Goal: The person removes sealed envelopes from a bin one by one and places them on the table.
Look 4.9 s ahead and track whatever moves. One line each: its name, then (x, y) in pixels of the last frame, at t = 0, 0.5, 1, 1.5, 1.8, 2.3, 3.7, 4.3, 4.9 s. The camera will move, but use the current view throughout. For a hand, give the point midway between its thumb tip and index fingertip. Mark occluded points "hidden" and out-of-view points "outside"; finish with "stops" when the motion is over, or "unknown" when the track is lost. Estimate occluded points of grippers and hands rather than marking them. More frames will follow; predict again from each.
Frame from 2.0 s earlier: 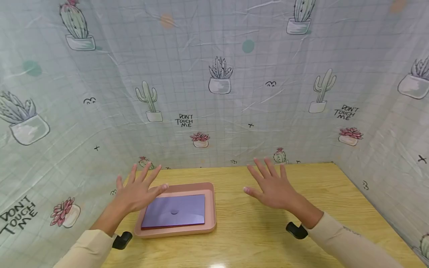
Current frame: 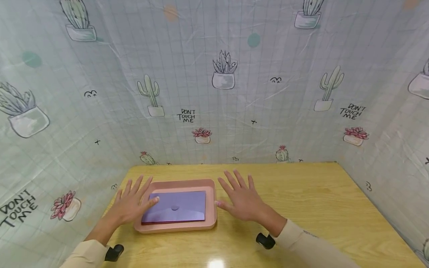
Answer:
left hand: (153, 188) (148, 190) (141, 189) (140, 198) (142, 202) stops

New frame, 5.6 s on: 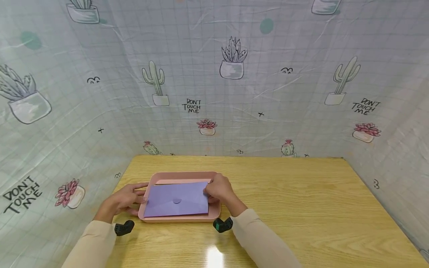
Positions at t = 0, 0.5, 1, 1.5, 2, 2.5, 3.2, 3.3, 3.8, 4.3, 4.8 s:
purple envelope: (177, 199) (176, 199) (176, 199) (176, 199) (176, 197) (175, 196) (185, 188) (188, 187) (199, 183) (210, 181) (222, 177)
right hand: (205, 193) (207, 193) (202, 192) (201, 192) (202, 189) (201, 186) (212, 181) (215, 179) (226, 175) (236, 172) (247, 168)

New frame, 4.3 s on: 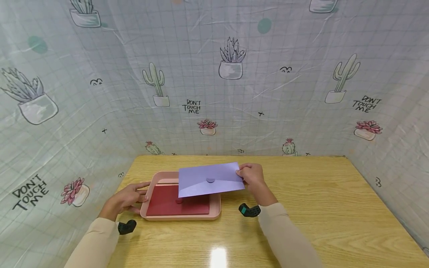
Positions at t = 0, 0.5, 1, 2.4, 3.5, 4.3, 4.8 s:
purple envelope: (210, 179) (222, 176) (233, 174) (259, 171) (276, 168) (286, 168) (292, 169)
right hand: (236, 171) (247, 167) (258, 166) (285, 165) (301, 162) (311, 162) (319, 163)

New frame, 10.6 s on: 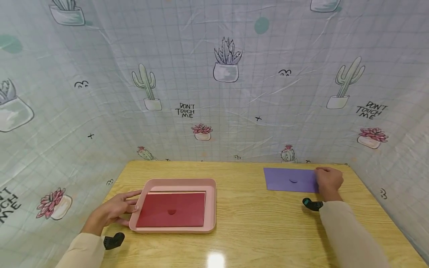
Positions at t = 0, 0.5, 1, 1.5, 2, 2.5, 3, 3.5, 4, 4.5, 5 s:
right hand: (317, 170) (287, 170) (266, 173) (249, 182) (237, 186) (226, 191) (217, 193) (207, 196) (204, 195) (202, 196) (200, 197)

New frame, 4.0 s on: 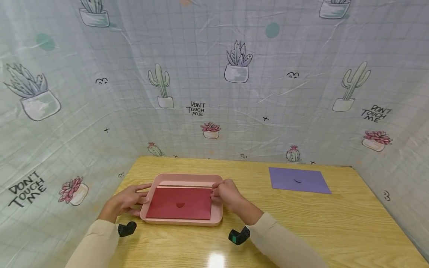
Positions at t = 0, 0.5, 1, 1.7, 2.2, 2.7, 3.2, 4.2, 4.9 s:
red envelope: (180, 203) (180, 203) (179, 202) (182, 200) (187, 197) (192, 193) (197, 189) (210, 182) (217, 179)
right hand: (212, 190) (210, 191) (208, 191) (208, 193) (214, 188) (218, 186) (224, 183) (236, 177) (242, 175)

